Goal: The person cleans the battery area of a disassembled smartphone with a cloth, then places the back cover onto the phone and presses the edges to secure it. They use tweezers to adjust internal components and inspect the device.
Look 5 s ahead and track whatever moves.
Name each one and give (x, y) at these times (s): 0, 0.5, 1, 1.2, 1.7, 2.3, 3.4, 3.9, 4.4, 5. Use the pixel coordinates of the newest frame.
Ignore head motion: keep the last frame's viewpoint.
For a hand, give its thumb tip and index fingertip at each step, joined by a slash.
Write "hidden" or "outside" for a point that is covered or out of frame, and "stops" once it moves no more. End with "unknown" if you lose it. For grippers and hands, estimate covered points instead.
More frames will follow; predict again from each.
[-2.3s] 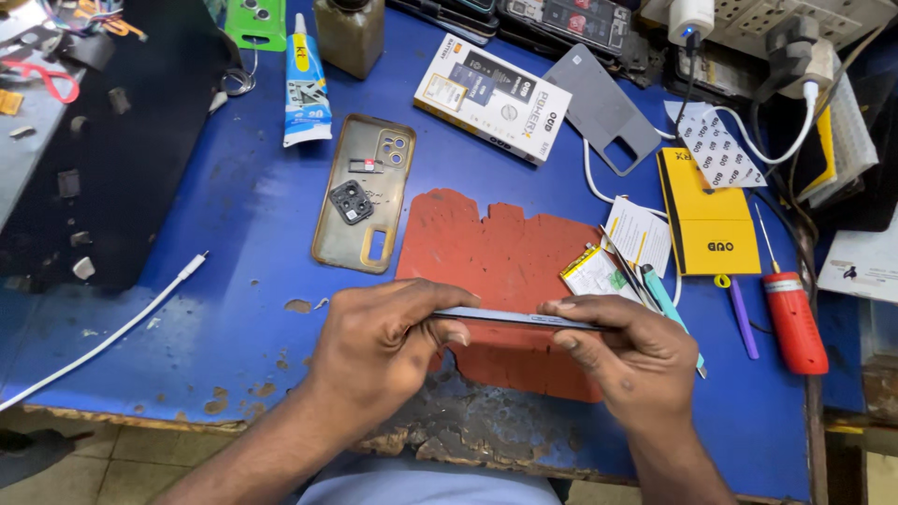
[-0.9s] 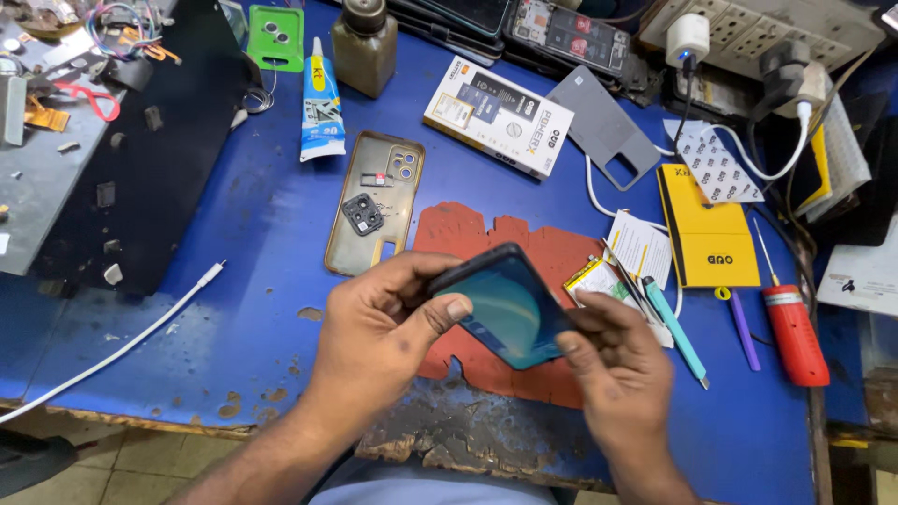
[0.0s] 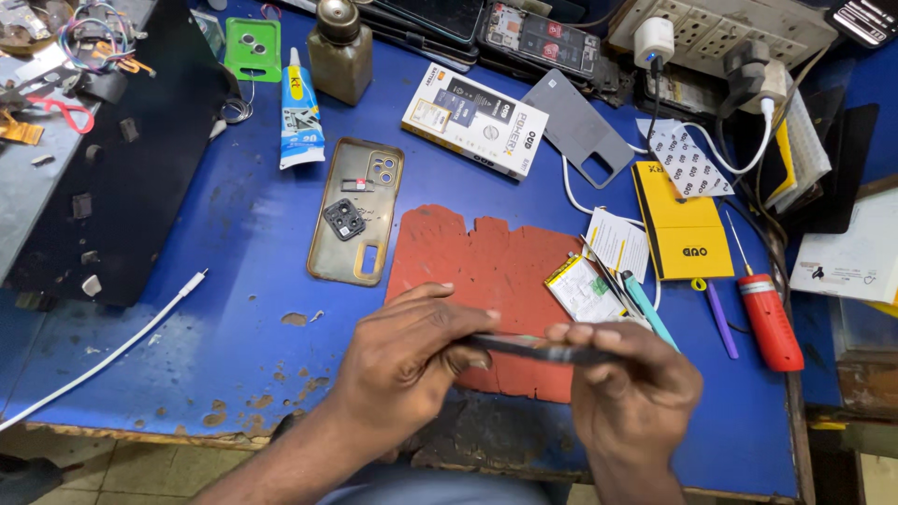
smartphone without back cover: (530, 348) (498, 355) (493, 334) (496, 337) (487, 350) (481, 346) (479, 339) (477, 337) (471, 336) (415, 325)
left hand: (475, 349)/(493, 311) (471, 365)/(482, 329) (311, 347)/(323, 329) (336, 352)/(346, 330) (429, 369)/(422, 305) (441, 346)/(436, 324) (432, 324)/(435, 316) (441, 327)/(440, 321) (443, 334)/(443, 325) (440, 344)/(421, 306)
right hand: (592, 371)/(596, 340) (516, 362)/(515, 337) (515, 382)/(510, 364) (520, 386)/(519, 366) (533, 374)/(541, 356) (548, 369)/(558, 320) (554, 365)/(572, 339) (550, 359)/(559, 333) (498, 339)/(500, 308) (434, 340)/(427, 298)

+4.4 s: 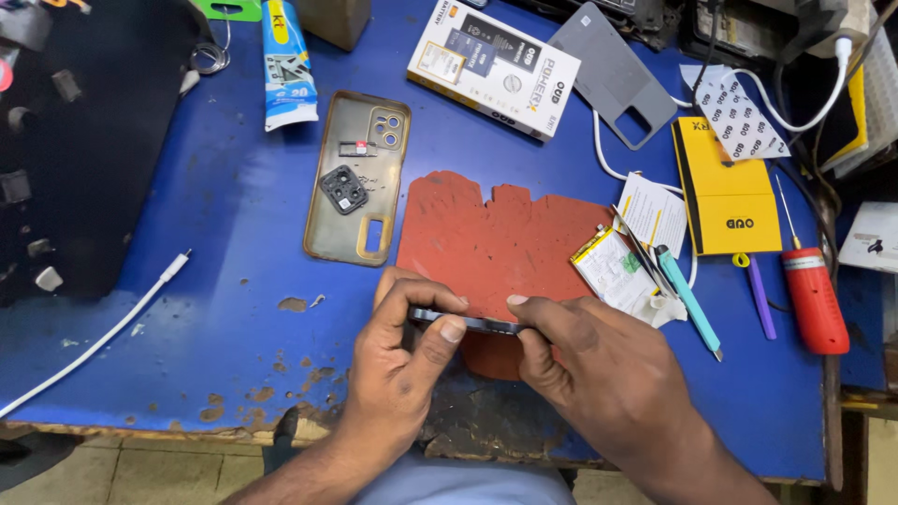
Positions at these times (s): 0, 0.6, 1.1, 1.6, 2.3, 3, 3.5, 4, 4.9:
smartphone without back cover: (491, 325) (428, 316) (415, 316) (415, 331) (495, 335) (494, 336) (486, 328) (485, 329) (496, 339)
left hand: (459, 322)/(458, 310) (454, 332)/(433, 289) (465, 319)/(432, 301) (456, 325)/(433, 317) (467, 333)/(447, 300) (442, 333)/(453, 316) (452, 325)/(465, 318) (451, 333)/(461, 325) (448, 385)/(460, 340)
right hand: (522, 330)/(527, 298) (451, 338)/(444, 293) (436, 351)/(435, 299) (437, 366)/(454, 355) (515, 310)/(515, 268) (524, 357)/(536, 309) (516, 337)/(528, 298) (507, 340)/(542, 317) (695, 249)/(705, 243)

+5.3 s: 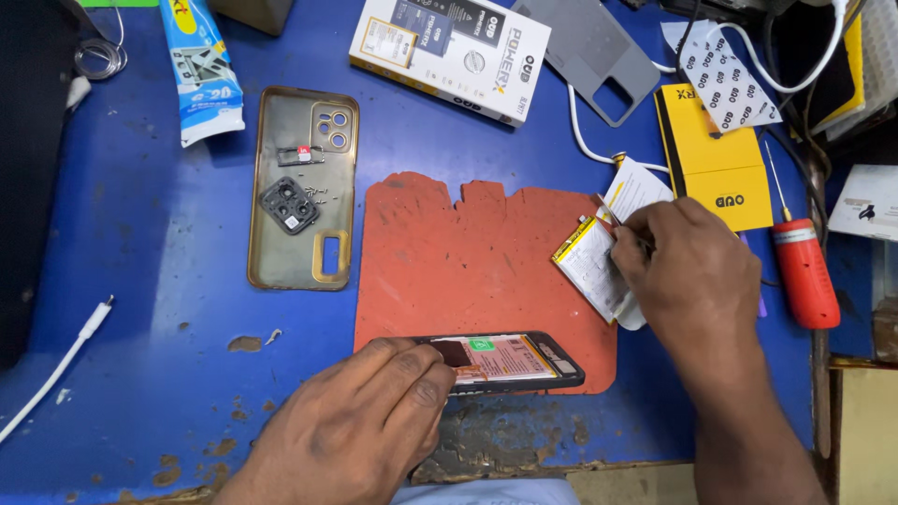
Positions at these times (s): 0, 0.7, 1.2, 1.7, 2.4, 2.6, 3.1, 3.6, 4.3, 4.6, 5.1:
metal tweezers: (615, 220) (539, 276) (546, 253) (537, 235) (479, 179) (479, 178) (480, 178) (478, 179) (636, 308) (596, 443) (586, 438)
left hand: (427, 416)/(435, 367) (433, 407)/(437, 370) (435, 406)/(436, 374) (437, 412)/(439, 379) (442, 409)/(447, 370) (441, 408)/(445, 372) (439, 408)/(446, 369) (441, 408)/(445, 371) (440, 410)/(447, 359) stops
right hand: (619, 236)/(639, 235) (552, 270)/(556, 241) (553, 269)/(563, 250) (511, 259)/(523, 240) (443, 201)/(452, 187) (444, 200)/(452, 187) (447, 201)/(453, 188) (446, 202)/(452, 189) (596, 311)/(629, 314) (547, 425)/(565, 418) (522, 403)/(544, 404)

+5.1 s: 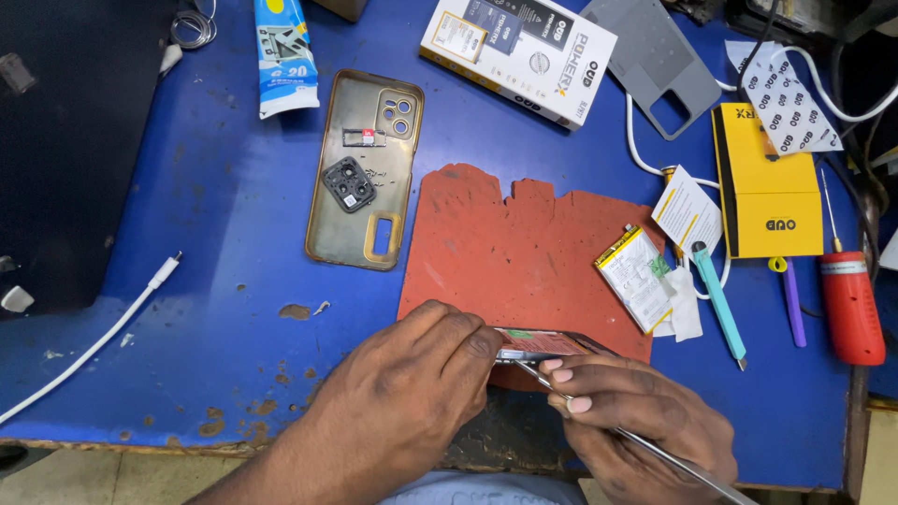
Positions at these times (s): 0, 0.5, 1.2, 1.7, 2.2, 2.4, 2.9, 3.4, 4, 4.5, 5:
smartphone without back cover: (522, 346) (522, 346) (523, 347) (522, 346) (523, 345) (522, 344) (523, 350) (522, 354) (512, 357) (508, 365) (509, 364)
metal tweezers: (631, 436) (631, 434) (631, 436) (631, 433) (618, 437) (610, 441) (721, 431) (697, 279) (625, 301) (600, 317) (597, 319)
left hand: (478, 397)/(490, 344) (478, 397)/(490, 342) (478, 396)/(489, 342) (478, 393)/(488, 342) (478, 391)/(488, 339) (479, 390)/(487, 342) (472, 398)/(490, 342) (464, 397)/(478, 352) (470, 401)/(476, 373) (463, 413)/(470, 382) (468, 411)/(473, 381)
right hand: (554, 401)/(580, 403) (555, 400)/(580, 396) (557, 401)/(579, 397) (558, 405)/(587, 397) (549, 400)/(580, 396) (544, 400)/(574, 402) (635, 400)/(679, 394) (634, 275)/(650, 263) (571, 312)/(581, 296) (552, 328)/(553, 318) (552, 331)/(553, 318)

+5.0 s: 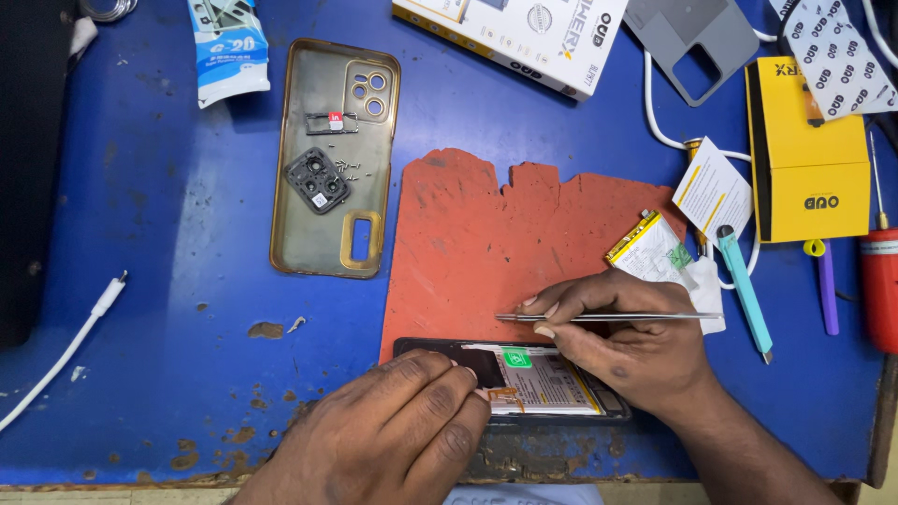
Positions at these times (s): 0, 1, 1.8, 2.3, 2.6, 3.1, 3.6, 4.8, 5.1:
metal tweezers: (609, 317) (688, 473) (640, 456) (638, 454) (639, 452) (655, 447) (649, 455) (637, 454) (637, 454)
left hand: (467, 433)/(471, 400) (470, 430)/(481, 371) (475, 422)/(490, 364) (476, 421)/(487, 363) (476, 424)/(487, 365) (476, 426)/(487, 363) (479, 407)/(486, 367) (485, 398)/(486, 368) (484, 400)/(488, 367)
right hand: (559, 330)/(560, 317) (623, 456)/(648, 446) (577, 428)/(617, 420) (568, 422)/(606, 413) (571, 422)/(607, 405) (576, 414)/(610, 397) (585, 425)/(629, 423) (576, 417)/(612, 412) (575, 416)/(611, 414)

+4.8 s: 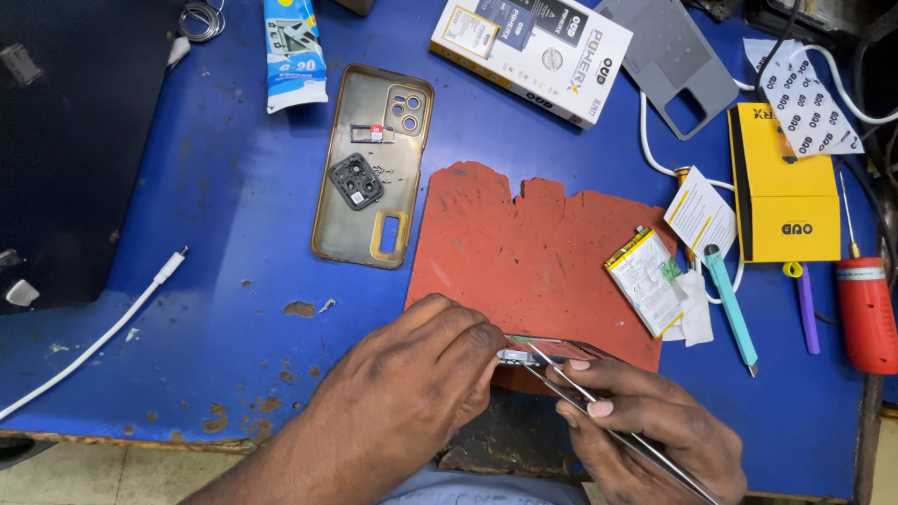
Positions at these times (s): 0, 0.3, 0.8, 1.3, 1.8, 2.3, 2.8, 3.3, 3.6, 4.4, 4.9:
metal tweezers: (627, 436) (627, 436) (625, 436) (625, 437) (668, 413) (640, 432) (638, 430) (650, 430) (667, 416) (667, 403) (667, 406)
right hand: (572, 405)/(605, 397) (571, 404)/(604, 399) (573, 405)/(609, 399) (572, 405)/(609, 400) (603, 390)/(631, 382) (585, 410)/(621, 398) (578, 403)/(611, 391) (581, 402)/(619, 385) (586, 396)/(617, 383) (584, 394)/(612, 371) (585, 394)/(616, 374)

